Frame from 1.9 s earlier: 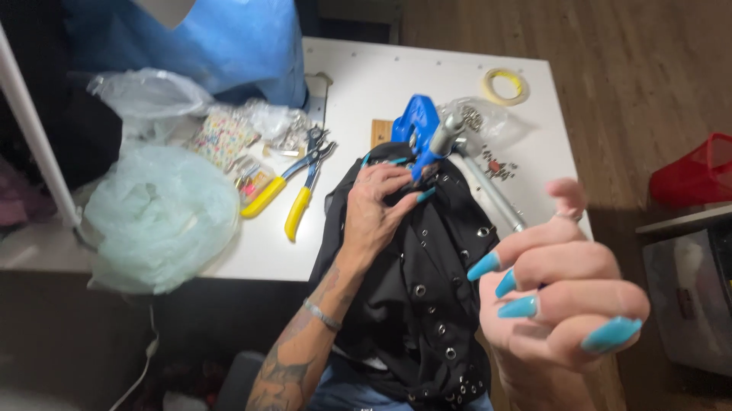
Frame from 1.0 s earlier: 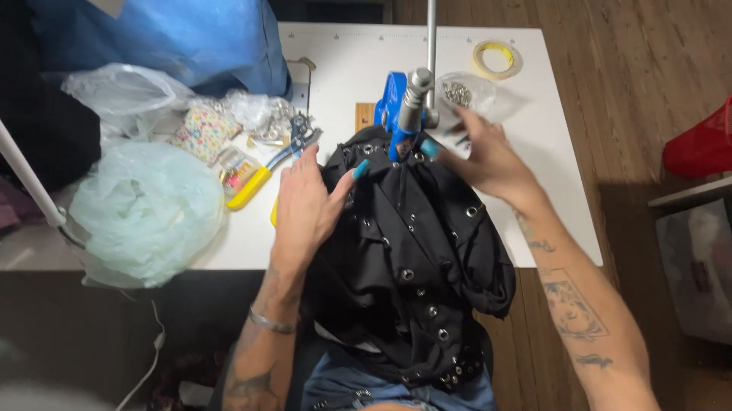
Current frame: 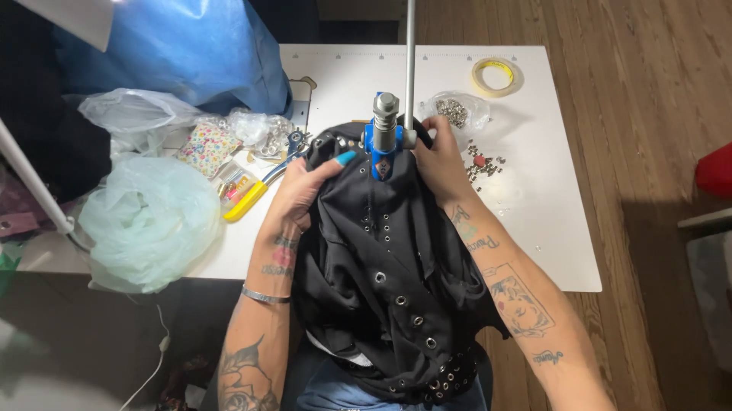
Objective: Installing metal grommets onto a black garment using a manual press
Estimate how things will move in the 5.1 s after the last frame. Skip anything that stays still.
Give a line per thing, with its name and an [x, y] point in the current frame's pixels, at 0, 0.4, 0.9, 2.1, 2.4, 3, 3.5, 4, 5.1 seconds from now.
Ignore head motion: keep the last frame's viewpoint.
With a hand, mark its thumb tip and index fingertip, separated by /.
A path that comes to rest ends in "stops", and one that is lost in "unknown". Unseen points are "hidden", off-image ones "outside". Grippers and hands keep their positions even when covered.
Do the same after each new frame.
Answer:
black garment with grommets: [391, 260] [380, 253] hidden [401, 327] [400, 326] [385, 322] [356, 308] [380, 279] [378, 267]
small metal grommet: hidden hidden hidden hidden [395, 189] [378, 187] [378, 187] hidden hidden
left hand: [345, 160]/[338, 160] [320, 189]/[321, 185] unknown
right hand: [405, 133]/[417, 130] [380, 173]/[393, 159] [520, 208]/[534, 192] [456, 218]/[479, 225] [404, 188]/[423, 185] [383, 194]/[388, 174] [421, 253]/[416, 261] [434, 171]/[435, 174] [429, 158]/[429, 162]

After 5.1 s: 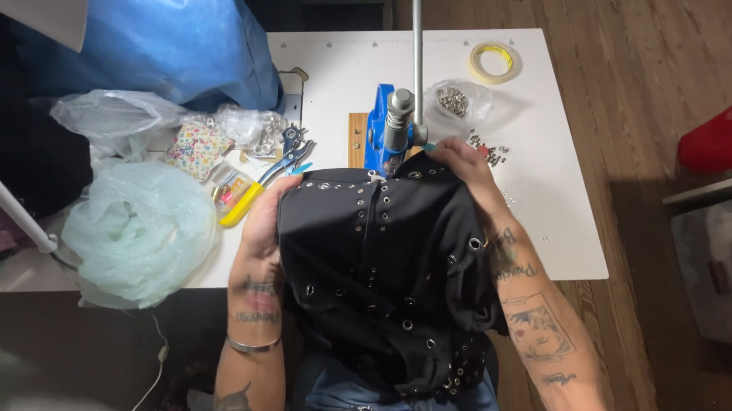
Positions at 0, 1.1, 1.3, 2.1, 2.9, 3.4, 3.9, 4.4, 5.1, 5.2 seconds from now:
black garment with grommets: [389, 274] [391, 260] [391, 256] [390, 259] [394, 258] [399, 254] [396, 246] [396, 249] [396, 267] [399, 267]
left hand: [298, 175]/[314, 190] [314, 155]/[317, 165] [315, 137]/[316, 151] [337, 116]/[317, 129] [350, 108]/[337, 118] [352, 103]/[340, 115] [348, 100]/[330, 113] [358, 115]/[344, 122] [355, 123]/[350, 130] [355, 124]/[351, 131]
right hand: [433, 157]/[432, 161] [436, 128]/[440, 131] [431, 103]/[439, 110] [409, 121]/[417, 117] [393, 189]/[396, 180] [409, 205]/[408, 189] [422, 196]/[411, 174] [406, 194]/[400, 176] [419, 196]/[408, 181] [412, 192]/[408, 169]

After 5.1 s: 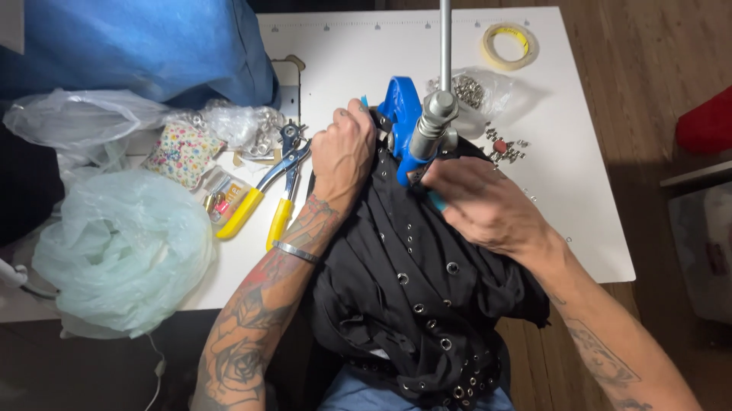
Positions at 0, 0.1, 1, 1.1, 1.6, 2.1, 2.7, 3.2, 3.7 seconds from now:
black garment with grommets: [414, 274] [414, 270] [430, 258] [427, 260] [421, 257] [425, 259] [409, 263] [398, 257] [396, 253]
left hand: [361, 111]/[356, 120] [362, 112]/[356, 120] [352, 116]/[351, 110] [349, 120]/[345, 113] [344, 123]/[339, 136] [344, 127]/[340, 128] [359, 108]/[350, 116] stops
right hand: [440, 196]/[427, 180] [433, 194]/[428, 167] [574, 224]/[579, 195] [598, 243]/[601, 221] [596, 268]/[589, 243] [579, 282]/[583, 279] [428, 186]/[427, 187] [404, 181]/[408, 183] [387, 180]/[398, 182]

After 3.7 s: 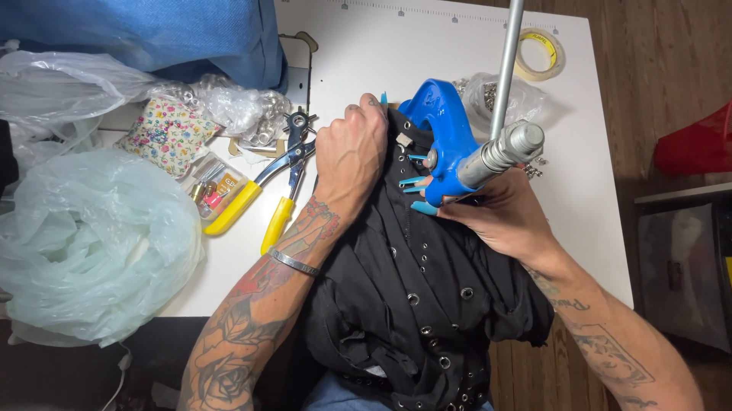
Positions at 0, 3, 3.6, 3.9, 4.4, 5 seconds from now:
black garment with grommets: [414, 280] [421, 285] [426, 269] [439, 289] [441, 321] [458, 344]
metal lever of blue grommet press: [508, 66] hidden [523, 60] stops
left hand: [378, 106]/[367, 118] [376, 108]/[367, 118] [376, 85]/[358, 106] [376, 84]/[365, 115] [396, 217]/[380, 205] [387, 276]/[391, 273]

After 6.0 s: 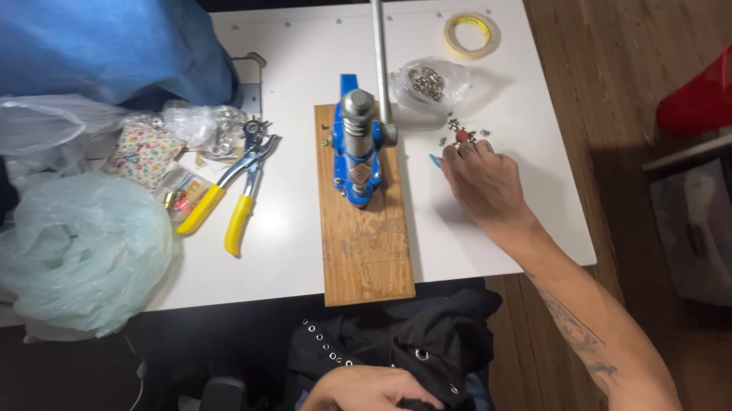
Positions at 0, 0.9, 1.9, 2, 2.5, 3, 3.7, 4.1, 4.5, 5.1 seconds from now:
black garment with grommets: [400, 354] [390, 358] [402, 331] [391, 320] [384, 296] [379, 273] [380, 268] [378, 268] [375, 273] [358, 271]
small metal grommet: hidden [344, 202] [361, 206] [361, 206] hidden hidden hidden hidden hidden hidden
left hand: outside outside [328, 258]/[336, 270] [317, 237]/[328, 246] [307, 198]/[314, 207] [305, 145]/[308, 156] [319, 102]/[310, 123] [322, 111]/[299, 121] [330, 130]/[305, 133] [328, 135]/[305, 138]
right hand: [443, 154]/[460, 166] [346, 199]/[356, 186] [442, 219]/[417, 233] [419, 205]/[405, 219] [405, 166]/[398, 175] [401, 122]/[399, 126] [375, 169]/[380, 159] [383, 166]/[389, 158] [386, 174]/[403, 165] [384, 214]/[379, 195]

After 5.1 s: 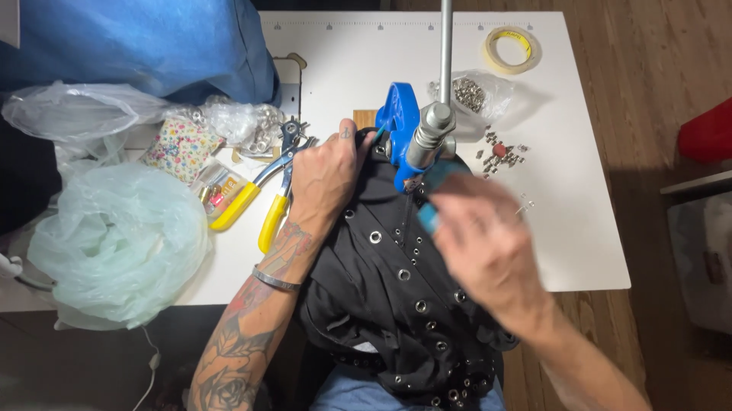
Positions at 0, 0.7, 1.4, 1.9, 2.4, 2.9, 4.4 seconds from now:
black garment with grommets: [395, 274] [407, 278] [409, 277] [408, 273] [405, 274] [413, 285] [421, 279]
left hand: [374, 136]/[350, 137] [377, 137]/[346, 137] [372, 114]/[361, 114] [372, 111]/[355, 103] [366, 122]/[350, 109] [364, 127]/[352, 113] [350, 140]/[355, 125]
right hand: [433, 219]/[431, 198] [407, 289]/[411, 239] [418, 204]/[410, 185] [413, 201]/[412, 178] [409, 217]/[408, 186] [402, 208]/[396, 185] [539, 258]/[531, 226]

